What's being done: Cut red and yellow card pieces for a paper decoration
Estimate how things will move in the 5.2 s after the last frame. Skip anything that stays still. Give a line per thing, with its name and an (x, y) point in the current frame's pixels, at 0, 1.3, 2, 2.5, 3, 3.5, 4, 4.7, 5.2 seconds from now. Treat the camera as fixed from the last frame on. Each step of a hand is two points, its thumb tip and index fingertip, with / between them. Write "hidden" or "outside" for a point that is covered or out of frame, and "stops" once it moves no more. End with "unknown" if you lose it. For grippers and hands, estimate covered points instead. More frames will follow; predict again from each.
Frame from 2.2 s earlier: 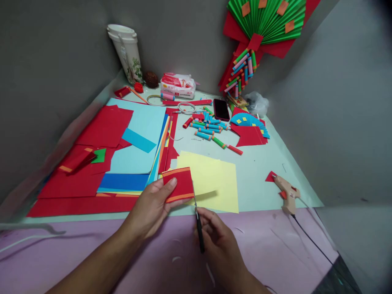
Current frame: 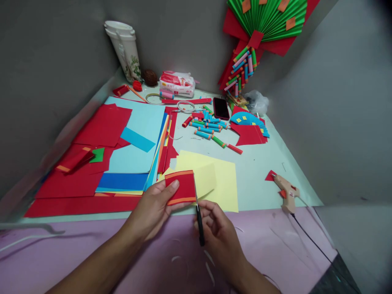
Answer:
red card with orange stripes: (181, 187) (166, 176) (180, 193) (201, 177) (205, 177) (197, 194) (195, 201) (205, 177) (199, 184)
black-handled scissors: (198, 212) (187, 224) (179, 249) stops
small yellow card piece: (206, 180) (182, 209) (182, 209) (182, 209) (182, 202) (180, 206) (189, 213) (185, 184) (185, 188)
small yellow card piece: (163, 176) (161, 169) (173, 178) (184, 168) (184, 168) (184, 168) (184, 168) hidden hidden
left hand: (183, 179)/(186, 182) (169, 170)/(170, 166) (184, 184)/(184, 171) (172, 170)/(174, 169) (178, 203)/(170, 196) (176, 205)/(172, 199) (186, 213)/(180, 216) (188, 185)/(182, 193) (189, 187)/(190, 190)
right hand: (193, 223)/(195, 206) (196, 245)/(188, 230) (189, 230)/(194, 228) (206, 179)/(209, 182) (212, 174)/(212, 178) (204, 188)/(202, 190) (200, 196)/(200, 195) (210, 180)/(210, 181) (206, 184)/(206, 189)

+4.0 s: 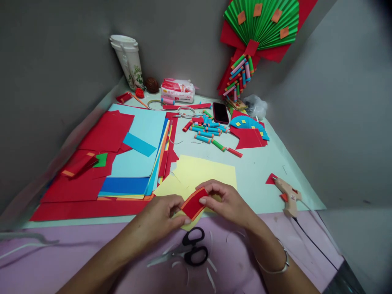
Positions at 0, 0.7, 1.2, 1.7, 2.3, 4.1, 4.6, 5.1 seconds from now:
red card with orange stripes: (195, 204) (205, 180) (199, 188) (195, 192) (192, 192) (187, 195) (177, 185) (174, 182)
small yellow card piece: (189, 216) (185, 188) (185, 191) (191, 194) (193, 193) (191, 195) (180, 185) (177, 181)
left hand: (187, 217)/(180, 219) (188, 188)/(182, 197) (189, 190)/(190, 194) (191, 196)/(181, 201) (189, 189)/(177, 203) (190, 190)/(196, 189) (178, 181)/(185, 179) (174, 177)/(177, 181)
right hand: (200, 200)/(200, 199) (210, 183)/(210, 185) (206, 188)/(206, 192) (201, 192)/(200, 194) (201, 190)/(210, 175) (204, 188)/(207, 183) (183, 270)/(184, 266) (194, 265)/(185, 260)

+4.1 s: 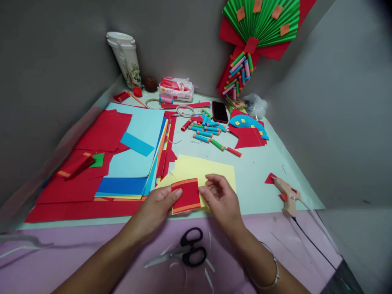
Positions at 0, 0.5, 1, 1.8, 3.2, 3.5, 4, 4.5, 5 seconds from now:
red card with orange stripes: (186, 196) (175, 185) (172, 182) (169, 180) (173, 184) (175, 186) (175, 186) (178, 188) (178, 188)
black-handled scissors: (179, 252) (178, 253) (177, 259) (201, 219) (201, 218) (201, 215) (202, 214) stops
small yellow card piece: (189, 196) (178, 186) (175, 182) (171, 180) (175, 184) (177, 186) (177, 186) (180, 188) (180, 188)
left hand: (189, 191)/(194, 190) (176, 181)/(183, 179) (172, 178)/(175, 182) (170, 175)/(169, 185) (176, 180)/(170, 193) (176, 183)/(181, 178) (176, 181)/(180, 181) (178, 184)/(170, 201) (179, 184)/(173, 198)
right hand: (203, 188)/(206, 184) (181, 271)/(182, 267) (193, 266)/(184, 261) (201, 238)/(196, 216) (203, 234)/(197, 213) (201, 231)/(197, 210) (201, 229)/(197, 210) (200, 228)/(197, 206) (199, 226)/(197, 206)

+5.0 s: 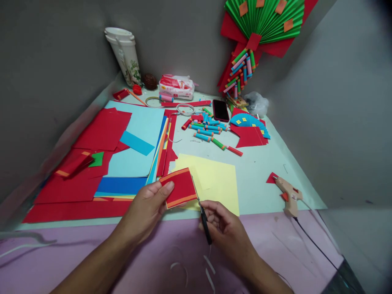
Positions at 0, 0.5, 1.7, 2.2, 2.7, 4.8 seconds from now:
red card with orange stripes: (179, 188) (181, 191) (178, 187) (178, 187) (173, 183) hidden
left hand: (179, 184)/(174, 199) (183, 186)/(170, 204) (180, 185)/(184, 184) (181, 183)/(185, 184) (174, 178)/(180, 175) unknown
right hand: (200, 226)/(198, 206) (200, 221)/(198, 203) (202, 223)/(201, 205) (202, 224)/(200, 206) (204, 230)/(198, 209) (207, 230)/(199, 209)

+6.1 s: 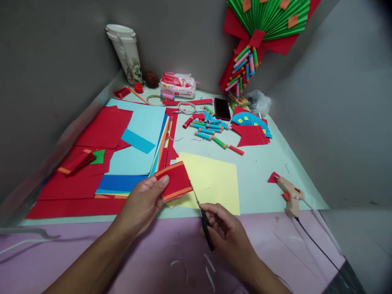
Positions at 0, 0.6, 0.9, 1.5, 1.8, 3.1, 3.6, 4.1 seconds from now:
red card with orange stripes: (173, 181) (176, 183) (177, 184) (179, 186) (179, 186) stops
black-handled scissors: (203, 214) (203, 212) (203, 210) (203, 209) (203, 209) (204, 206) stops
right hand: (207, 230)/(198, 209) (207, 229)/(199, 208) (207, 226)/(199, 207) (206, 223)/(199, 204) (206, 223)/(199, 204) (204, 217)/(198, 200) stops

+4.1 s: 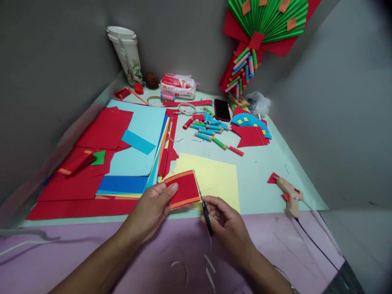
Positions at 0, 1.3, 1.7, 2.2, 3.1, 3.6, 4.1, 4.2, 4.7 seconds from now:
red card with orange stripes: (182, 189) (188, 232) stops
black-handled scissors: (205, 206) (185, 255) stops
small yellow card piece: hidden (163, 178) (171, 185) (178, 197) (179, 199) (181, 198) (169, 199) stops
small yellow card piece: hidden hidden hidden hidden (182, 167) (182, 167) (170, 164) (169, 164) (172, 177)
left hand: (184, 184)/(189, 181) (161, 168)/(168, 166) (171, 175)/(173, 170) (182, 188)/(181, 188) (182, 190)/(183, 191) (185, 189)/(182, 190) (174, 158)/(171, 158) (171, 157)/(168, 156) (175, 172)/(174, 171)
right hand: (204, 217)/(199, 201) (195, 223)/(198, 218) (204, 182)/(206, 177) (185, 168)/(195, 162) (183, 177)/(187, 158) (183, 175)/(185, 160) (182, 177)/(184, 161) (182, 178)/(185, 163) (184, 177)/(187, 165)

